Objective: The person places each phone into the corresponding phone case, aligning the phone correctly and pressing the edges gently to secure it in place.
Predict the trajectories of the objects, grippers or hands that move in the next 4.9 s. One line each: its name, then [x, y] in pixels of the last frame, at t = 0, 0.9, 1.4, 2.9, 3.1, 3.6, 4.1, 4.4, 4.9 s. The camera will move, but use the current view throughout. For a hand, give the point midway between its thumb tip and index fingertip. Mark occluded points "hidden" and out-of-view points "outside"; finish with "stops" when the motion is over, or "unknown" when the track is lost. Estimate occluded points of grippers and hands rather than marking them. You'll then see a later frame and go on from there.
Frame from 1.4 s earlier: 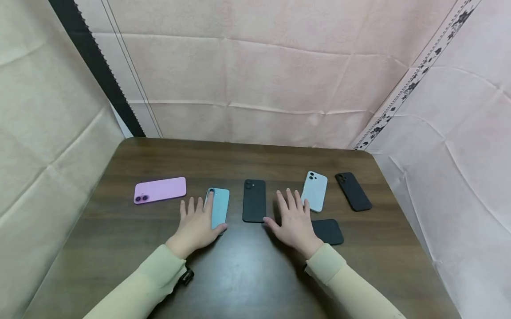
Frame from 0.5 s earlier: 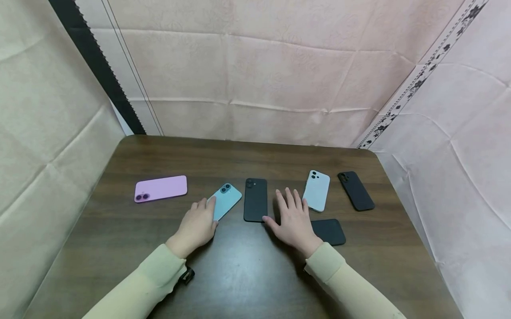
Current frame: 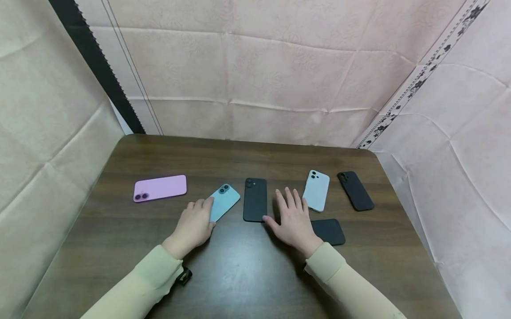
teal phone: [221, 203] [222, 204] [221, 210] [236, 209] [236, 210] [237, 212] [239, 212] [240, 213] [238, 217]
left hand: [212, 210] [211, 209] [210, 207] [225, 209] [223, 210] [225, 214] [231, 223] [235, 224] [233, 216]
right hand: [269, 204] [267, 203] [262, 198] [255, 196] [255, 196] [253, 195] [250, 188] [250, 187] [245, 189]

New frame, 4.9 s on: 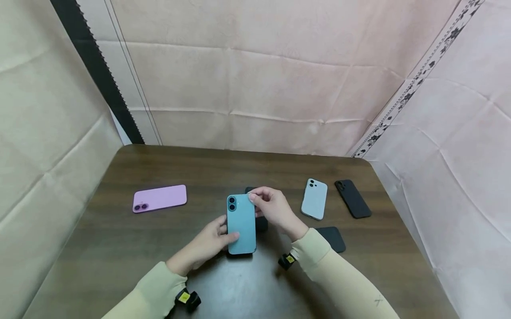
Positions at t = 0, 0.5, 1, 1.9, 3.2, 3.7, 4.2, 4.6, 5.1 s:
left hand: [236, 224] [235, 222] [237, 221] [236, 220] [226, 214] unknown
right hand: [247, 197] [244, 196] [246, 198] [262, 193] [312, 189] [309, 192] stops

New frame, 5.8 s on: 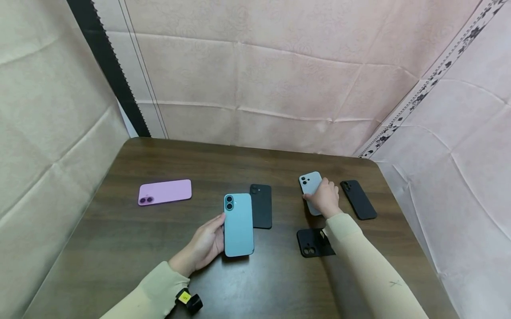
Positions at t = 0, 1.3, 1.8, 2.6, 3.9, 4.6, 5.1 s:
teal phone: [239, 224] [238, 222] [238, 217] [241, 217] [235, 218] [231, 217] [230, 217]
light blue phone case: [311, 190] [304, 191] [285, 191] [264, 204] [255, 214] [251, 214] [248, 215]
right hand: [313, 187] [308, 177] [289, 177] [266, 188] [260, 203] [256, 205] [254, 205]

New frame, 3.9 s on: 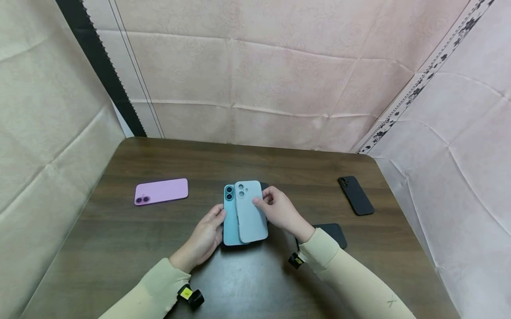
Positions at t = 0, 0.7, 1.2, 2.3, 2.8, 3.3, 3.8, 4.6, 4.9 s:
light blue phone case: [251, 212] [246, 212] [243, 213] [240, 216] [241, 219] [241, 220] [241, 216] [244, 213] [248, 217]
left hand: [227, 208] [226, 208] [227, 208] [234, 216] [235, 217] [235, 217] [236, 217] [240, 219] [243, 223]
right hand: [256, 201] [252, 202] [250, 203] [248, 201] [250, 197] [250, 194] [250, 192] [250, 186] [245, 188]

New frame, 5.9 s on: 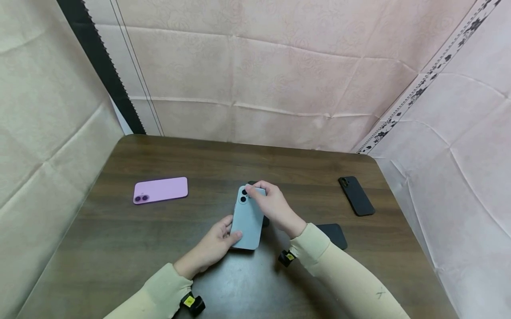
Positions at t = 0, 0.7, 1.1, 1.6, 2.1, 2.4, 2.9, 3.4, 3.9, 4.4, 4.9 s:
light blue phone case: [248, 217] [244, 212] [244, 211] [242, 212] [246, 207] [246, 206] [245, 206] [245, 208] [248, 207] [249, 207] [244, 210]
right hand: [245, 190] [250, 187] [252, 187] [251, 187] [254, 184] [255, 183] [254, 182] [254, 184] stops

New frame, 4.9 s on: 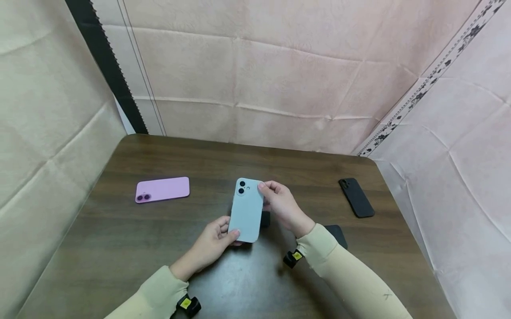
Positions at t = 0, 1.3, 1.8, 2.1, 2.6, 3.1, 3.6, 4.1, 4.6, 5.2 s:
light blue phone case: [246, 210] [245, 216] [243, 219] [241, 218] [231, 204] [228, 201] [228, 200] [229, 201] [232, 203] [238, 208]
left hand: [238, 225] [234, 216] [232, 218] [230, 214] [220, 203] [216, 200] [216, 199] [217, 200] [220, 202] [226, 206]
right hand: [256, 187] [253, 192] [250, 196] [248, 198] [239, 220] [237, 223] [237, 222] [238, 215] [240, 215] [245, 203]

